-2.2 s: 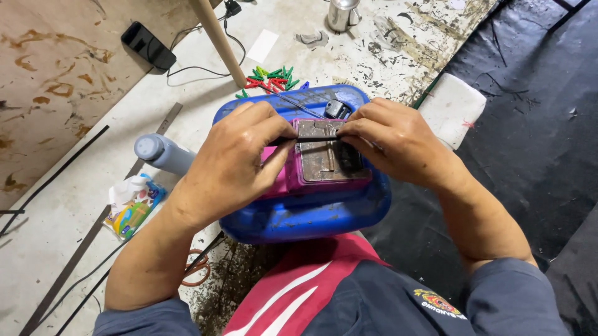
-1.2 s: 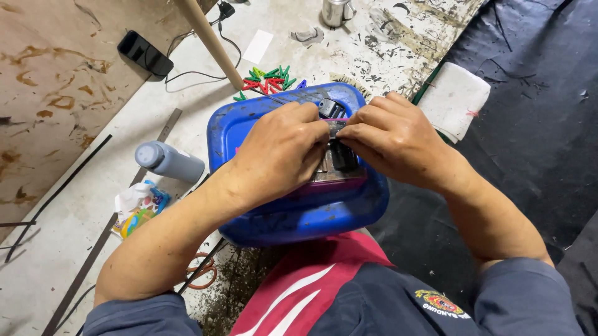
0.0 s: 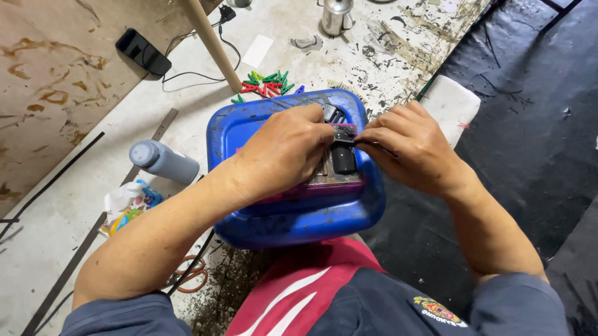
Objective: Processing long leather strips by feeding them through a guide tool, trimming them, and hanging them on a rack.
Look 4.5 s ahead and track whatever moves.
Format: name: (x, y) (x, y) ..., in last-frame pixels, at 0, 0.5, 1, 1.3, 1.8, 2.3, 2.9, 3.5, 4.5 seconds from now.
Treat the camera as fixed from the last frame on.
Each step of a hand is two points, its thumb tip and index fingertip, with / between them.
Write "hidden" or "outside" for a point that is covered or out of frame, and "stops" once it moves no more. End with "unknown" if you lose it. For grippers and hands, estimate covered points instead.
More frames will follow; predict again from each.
right hand: (356, 140)/(359, 137) (371, 138)/(373, 133) (369, 138)/(373, 133) (344, 138)/(346, 135) (349, 140)/(353, 137) (368, 139)/(370, 135) (359, 141)/(363, 137) (365, 140)/(367, 136) (341, 143)/(344, 139)

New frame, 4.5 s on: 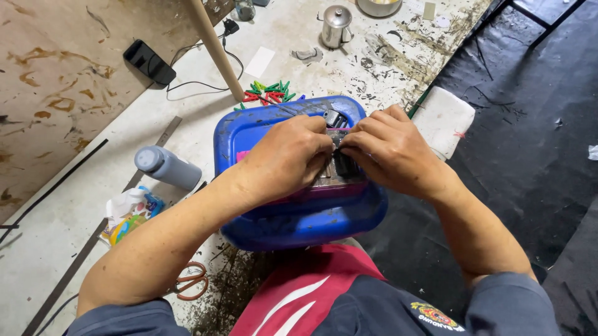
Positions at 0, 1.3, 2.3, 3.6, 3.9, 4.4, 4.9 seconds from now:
right hand: (344, 146)/(346, 143) (345, 146)/(348, 142) (343, 146)/(346, 143) (343, 146)/(347, 144) (361, 147)/(363, 144) (346, 147)/(349, 145) (343, 140)/(348, 137)

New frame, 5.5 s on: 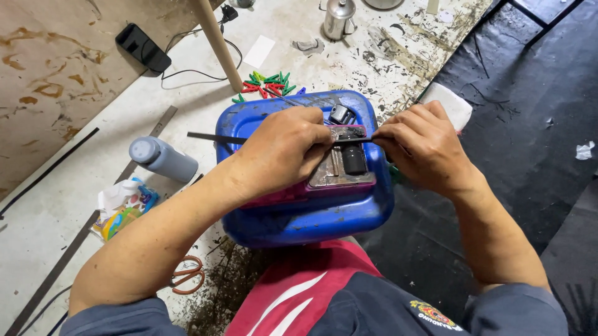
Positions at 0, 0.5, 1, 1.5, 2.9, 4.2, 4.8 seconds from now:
right hand: (371, 136)/(374, 132) (358, 137)/(360, 135) (356, 137)/(358, 137) (378, 141)/(381, 138) (374, 140)/(379, 136) (367, 135)/(373, 133) (375, 135)/(380, 132)

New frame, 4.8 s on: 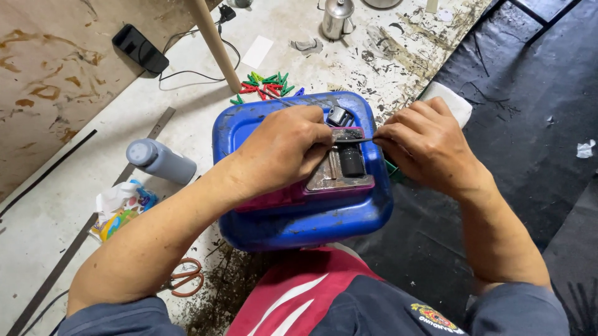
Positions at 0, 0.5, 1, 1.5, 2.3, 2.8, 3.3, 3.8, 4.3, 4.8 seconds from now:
long black leather strip: (352, 140) (347, 141) (344, 151) (329, 162) (354, 161) (360, 161) (378, 160) (403, 165) (415, 225) outside
left hand: (323, 146)/(322, 151) (324, 146)/(324, 152) (318, 154)/(317, 155) (308, 163)/(308, 161) (338, 164)/(336, 166) (345, 165)/(340, 171) (350, 171)/(367, 169) (373, 177)/(376, 154) (412, 235)/(401, 247) outside
right hand: (373, 137)/(378, 134) (362, 137)/(366, 136) (363, 147)/(367, 146) (350, 160)/(356, 159) (368, 160)/(373, 157) (367, 157)/(373, 157) (383, 159)/(390, 154) (414, 163)/(417, 164) (424, 228)/(426, 222) outside

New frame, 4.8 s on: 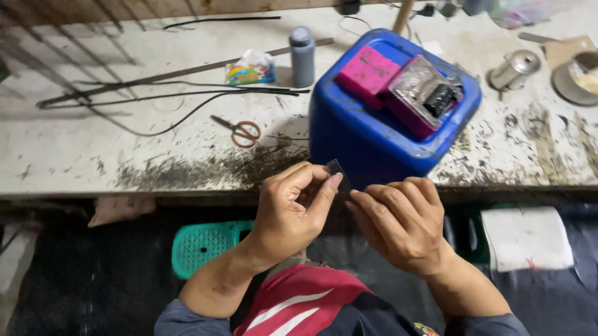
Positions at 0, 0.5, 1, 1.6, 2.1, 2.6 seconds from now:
long black leather strip: (344, 185) (233, 217) (140, 242) (56, 293) outside outside
left hand: (336, 176)/(335, 186) (206, 195)/(217, 196) (99, 223)/(117, 221) outside/(11, 276) outside outside
right hand: (353, 198)/(353, 193) (275, 191)/(282, 196) (196, 197)/(210, 206) (142, 221)/(150, 227) (116, 237)/(123, 238) (87, 241)/(81, 248)

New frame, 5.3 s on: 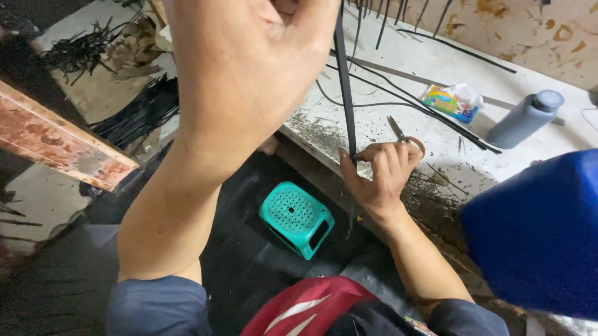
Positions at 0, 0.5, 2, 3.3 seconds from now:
long black leather strip: (350, 126) (306, 106) (284, 98) (239, 54)
left hand: outside/(245, 34) (246, 13)/(228, 39) (249, 103)/(250, 109) (208, 69)/(211, 73)
right hand: (342, 147)/(360, 158) (348, 161)/(357, 167) (297, 33)/(309, 40) outside/(249, 0)

